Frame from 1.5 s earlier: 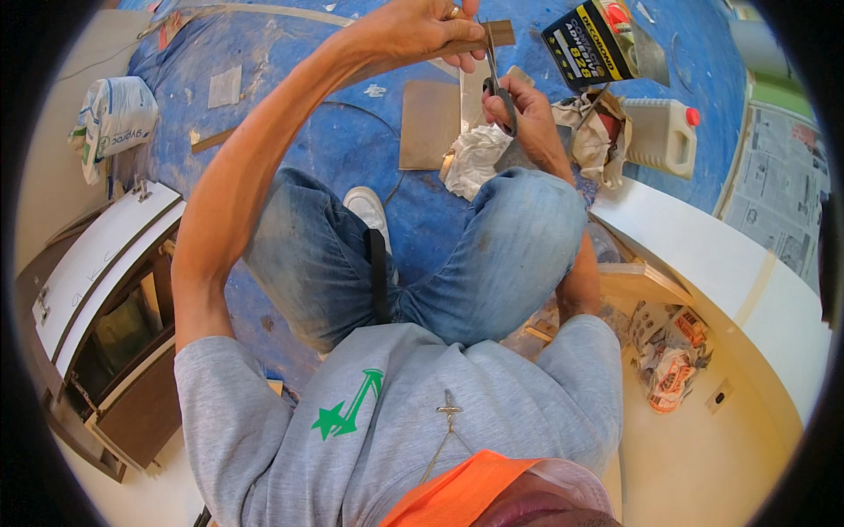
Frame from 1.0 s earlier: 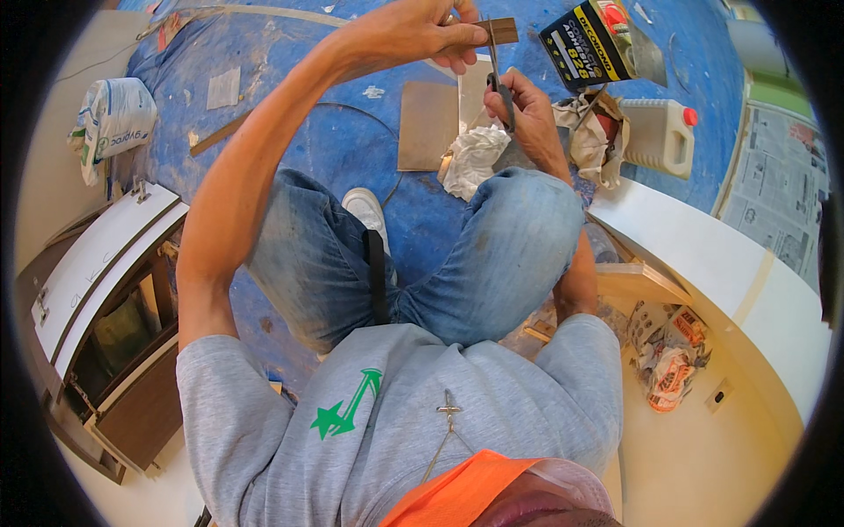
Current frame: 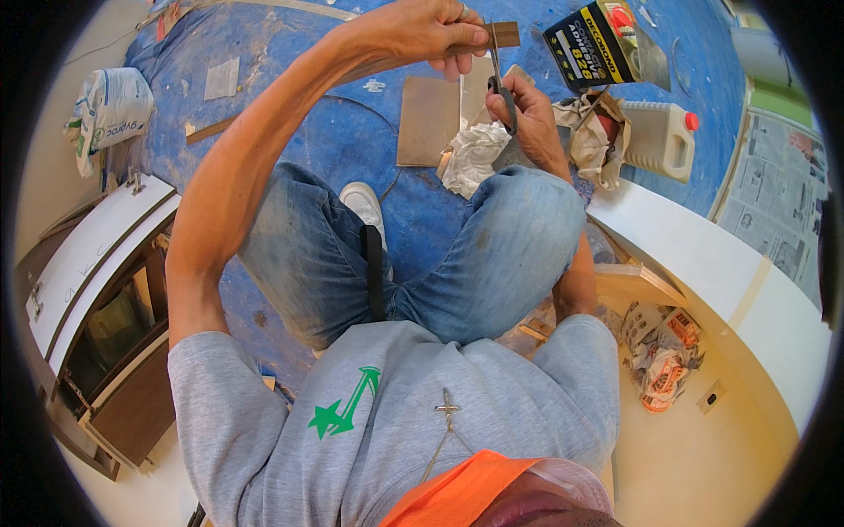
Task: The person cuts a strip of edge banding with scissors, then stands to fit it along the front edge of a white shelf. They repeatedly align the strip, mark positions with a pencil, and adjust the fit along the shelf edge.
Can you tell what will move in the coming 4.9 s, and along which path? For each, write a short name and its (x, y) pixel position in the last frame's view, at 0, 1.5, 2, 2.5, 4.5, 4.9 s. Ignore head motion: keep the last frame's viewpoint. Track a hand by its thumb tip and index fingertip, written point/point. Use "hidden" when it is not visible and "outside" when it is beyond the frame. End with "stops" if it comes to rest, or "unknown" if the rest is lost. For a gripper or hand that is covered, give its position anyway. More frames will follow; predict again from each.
brown edge banding strip: hidden (386, 76) (386, 77) (380, 78) (226, 132) (229, 126)
black-handled scissors: (498, 82) (500, 82) (499, 81) (519, 69) (504, 82) (505, 78)
right hand: (483, 99)/(482, 93) (482, 103)/(480, 94) (482, 100)/(481, 89) (500, 83)/(497, 78) (481, 111)/(506, 93) (484, 106)/(506, 89)

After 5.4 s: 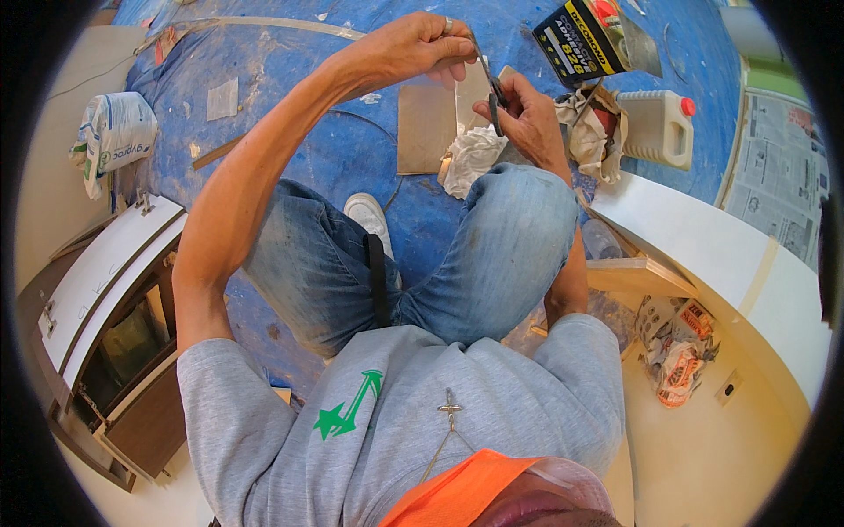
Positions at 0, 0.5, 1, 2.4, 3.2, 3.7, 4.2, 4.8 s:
brown edge banding strip: (227, 148) (225, 148) (230, 147) (133, 122) hidden hidden hidden outside
black-handled scissors: (492, 82) (492, 82) (539, 80) (502, 95) hidden hidden outside outside
left hand: (473, 48)/(470, 62) (473, 54)/(468, 69) (485, 61)/(473, 79) outside unknown
right hand: (474, 108)/(494, 101) (474, 109)/(496, 101) (515, 89)/(522, 88) (503, 107)/(525, 107) unknown

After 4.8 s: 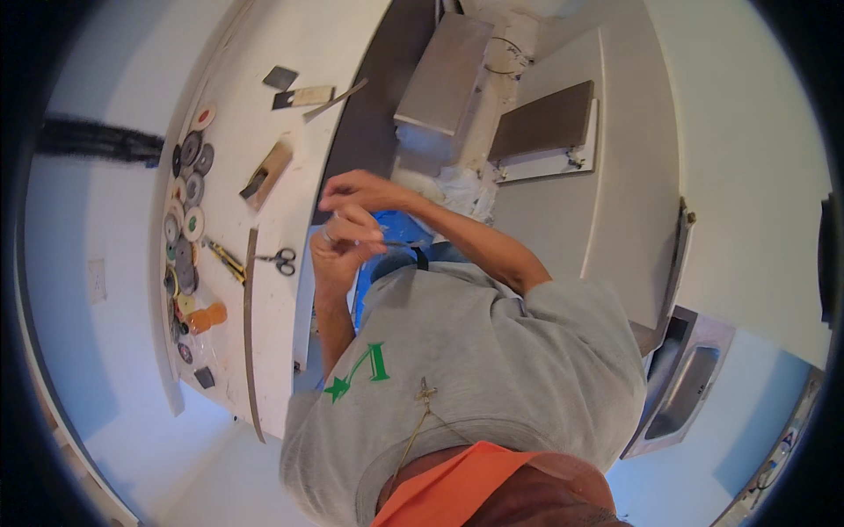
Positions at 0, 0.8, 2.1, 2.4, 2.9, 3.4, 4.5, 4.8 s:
brown edge banding strip: (398, 245) (627, 69) hidden hidden hidden hidden hidden hidden
left hand: (388, 249)/(377, 241) (566, 72)/(572, 69) unknown
right hand: (329, 206)/(328, 205) (624, 64)/(622, 59) unknown

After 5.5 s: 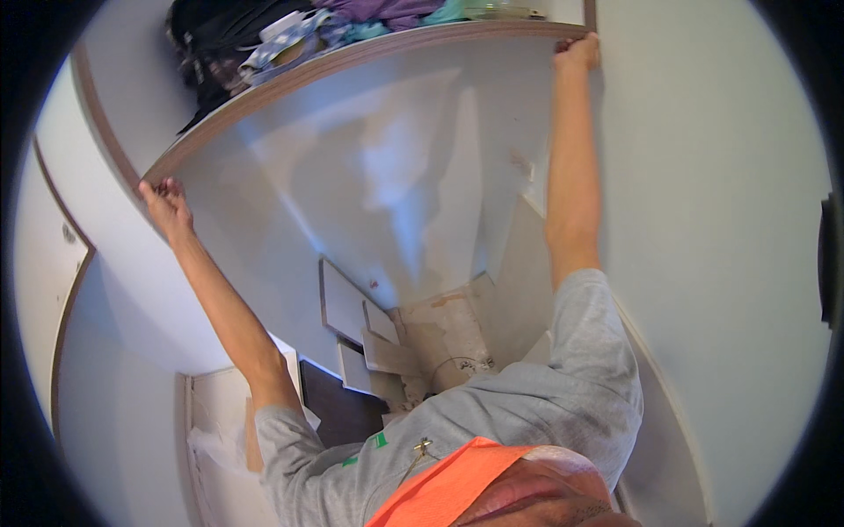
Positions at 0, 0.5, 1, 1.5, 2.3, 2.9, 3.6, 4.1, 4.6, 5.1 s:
brown edge banding strip: (346, 61) (327, 65) (324, 64) (333, 64) (354, 57) (346, 59) (323, 65) (320, 72) (253, 113) (313, 180)
left hand: (143, 183)/(156, 178) (146, 177)/(166, 170) (144, 179)/(167, 173) (141, 185)/(154, 181) (138, 188)/(154, 187) (139, 188)/(153, 185) (144, 178)/(166, 173) (149, 174)/(173, 166) (152, 169)/(180, 160) (147, 177)/(175, 159)
right hand: (596, 36)/(589, 38) (600, 35)/(594, 38) (600, 35)/(595, 37) (591, 36)/(589, 38) (591, 34)/(582, 35) (590, 33)/(584, 39) (601, 38)/(604, 46) (627, 23)/(636, 34) outside/(294, 25) (164, 156)/(170, 140)

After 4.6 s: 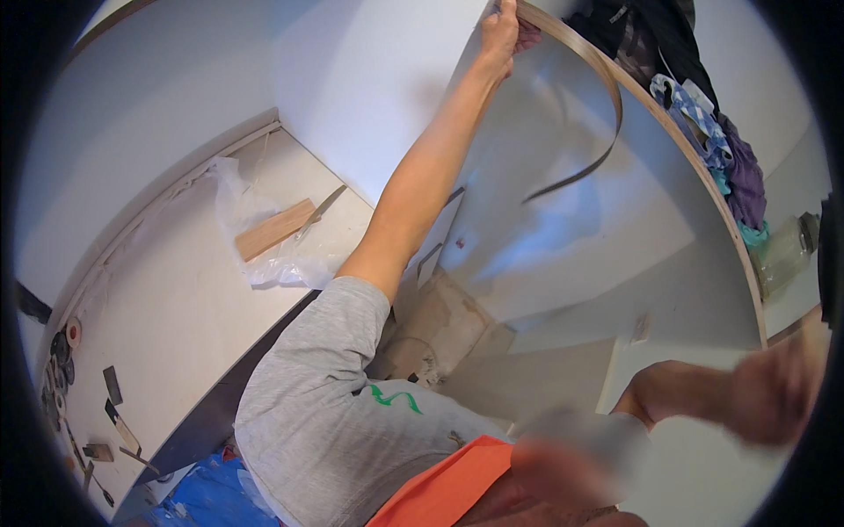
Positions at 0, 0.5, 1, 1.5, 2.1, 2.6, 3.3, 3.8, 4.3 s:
brown edge banding strip: (615, 95) (597, 194) (550, 32) (543, 113) (434, 179) (396, 281) (221, 467) outside outside
left hand: outside/(530, 28) (507, 0)/(536, 25) (510, 2)/(539, 22) (480, 17)/(508, 31) (386, 105)/(414, 128) (321, 209)/(362, 226) (183, 455)/(207, 459) outside unknown
right hand: (803, 355)/(799, 334) (547, 18)/(560, 16) (551, 24)/(553, 16) (543, 26)/(549, 12) (537, 23)/(541, 8) (540, 22)/(542, 7) (237, 312)/(232, 300) outside outside

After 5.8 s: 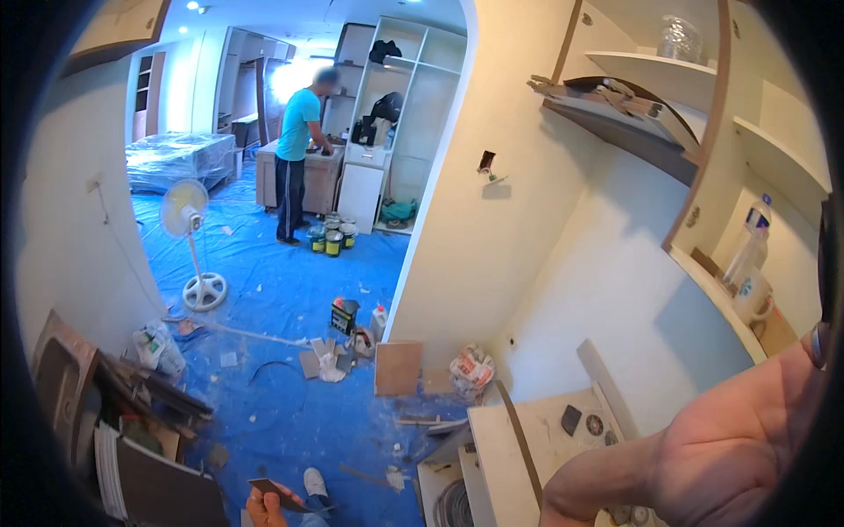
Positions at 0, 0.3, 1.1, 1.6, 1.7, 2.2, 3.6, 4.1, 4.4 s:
brown edge banding strip: (283, 498) (278, 381) (302, 235) (297, 212) (291, 216) (254, 291) (301, 348) stops
left hand: (263, 497)/(278, 501) (260, 354)/(271, 361) (292, 226)/(297, 234) (289, 204)/(295, 211) (283, 208)/(289, 215) (289, 312)/(284, 315) (300, 346)/(298, 348) stops
right hand: (760, 385)/(771, 370) (702, 289)/(714, 289) unknown

